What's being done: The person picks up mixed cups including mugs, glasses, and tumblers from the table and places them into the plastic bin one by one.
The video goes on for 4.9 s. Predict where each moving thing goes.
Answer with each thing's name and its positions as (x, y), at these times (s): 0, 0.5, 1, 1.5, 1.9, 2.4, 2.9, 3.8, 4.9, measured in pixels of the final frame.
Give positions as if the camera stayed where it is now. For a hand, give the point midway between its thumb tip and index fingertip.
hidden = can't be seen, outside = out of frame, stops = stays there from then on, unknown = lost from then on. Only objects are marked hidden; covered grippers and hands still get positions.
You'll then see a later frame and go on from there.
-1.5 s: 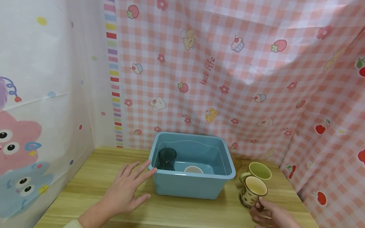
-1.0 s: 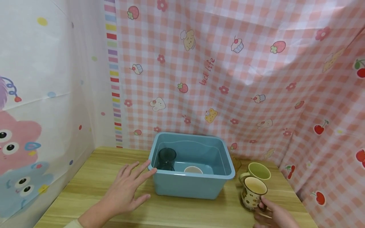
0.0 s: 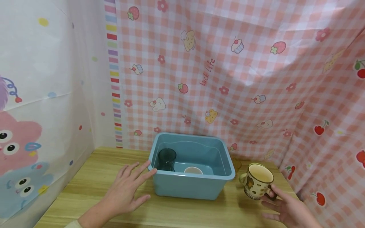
cream mug with brown pattern: (258, 181) (259, 172) (257, 164) (253, 154) (249, 149) (240, 142) (231, 138) (214, 136) (198, 143)
right hand: (266, 186) (269, 178) (267, 171) (263, 161) (259, 154) (250, 147) (240, 141) (221, 136) (207, 143)

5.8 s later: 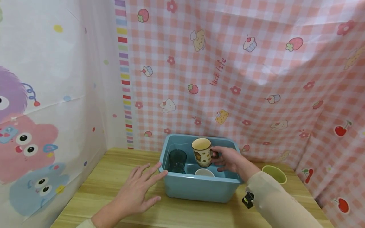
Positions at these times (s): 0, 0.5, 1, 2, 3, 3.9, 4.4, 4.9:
cream mug with brown pattern: (202, 152) (199, 154) (198, 156) (195, 161) stops
right hand: (210, 150) (208, 153) (206, 157) (204, 163) (206, 160) (204, 159) (204, 153) (208, 146)

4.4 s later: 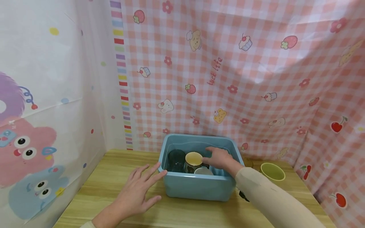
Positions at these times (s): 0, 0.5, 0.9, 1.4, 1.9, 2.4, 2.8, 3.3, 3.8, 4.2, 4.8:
olive green mug: (271, 174) (271, 174) (271, 174) (271, 174) (271, 174) (271, 174) (269, 177) (269, 177) (269, 176) (271, 177) (275, 180)
right hand: (202, 152) (207, 145) (220, 141) (239, 142) (257, 148) (262, 159) (261, 161) (260, 163) (260, 164) (264, 167) (277, 174)

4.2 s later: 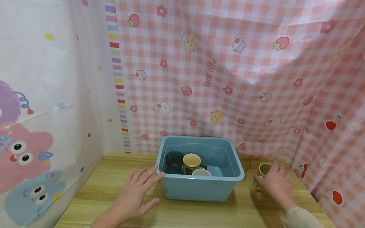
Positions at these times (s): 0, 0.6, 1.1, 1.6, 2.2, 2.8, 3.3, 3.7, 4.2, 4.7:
olive green mug: (265, 176) (269, 179) (273, 182) (274, 181) (275, 182) (274, 182) (274, 182) (274, 181) (273, 180) (274, 175)
right hand: (262, 166) (274, 173) (286, 178) (286, 185) (279, 189) stops

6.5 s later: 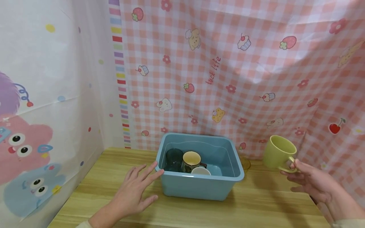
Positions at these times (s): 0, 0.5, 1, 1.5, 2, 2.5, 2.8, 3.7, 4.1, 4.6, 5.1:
olive green mug: (279, 153) (269, 141) (258, 135) (245, 131) (232, 131) (222, 134) (218, 138) (216, 144) (214, 146) (214, 148) (212, 149)
right hand: (288, 164) (280, 153) (269, 146) (253, 141) (239, 140) (230, 142) (226, 145) (222, 149) (220, 150) (219, 152) (217, 152)

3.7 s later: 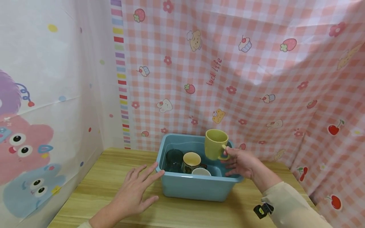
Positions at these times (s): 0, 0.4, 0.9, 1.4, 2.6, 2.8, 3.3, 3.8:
olive green mug: (216, 144) (215, 147) (214, 149) (212, 150) (210, 152) (210, 154) stops
right hand: (222, 150) (221, 151) (219, 152) (218, 153) (216, 155) (216, 157) (217, 159) (218, 160)

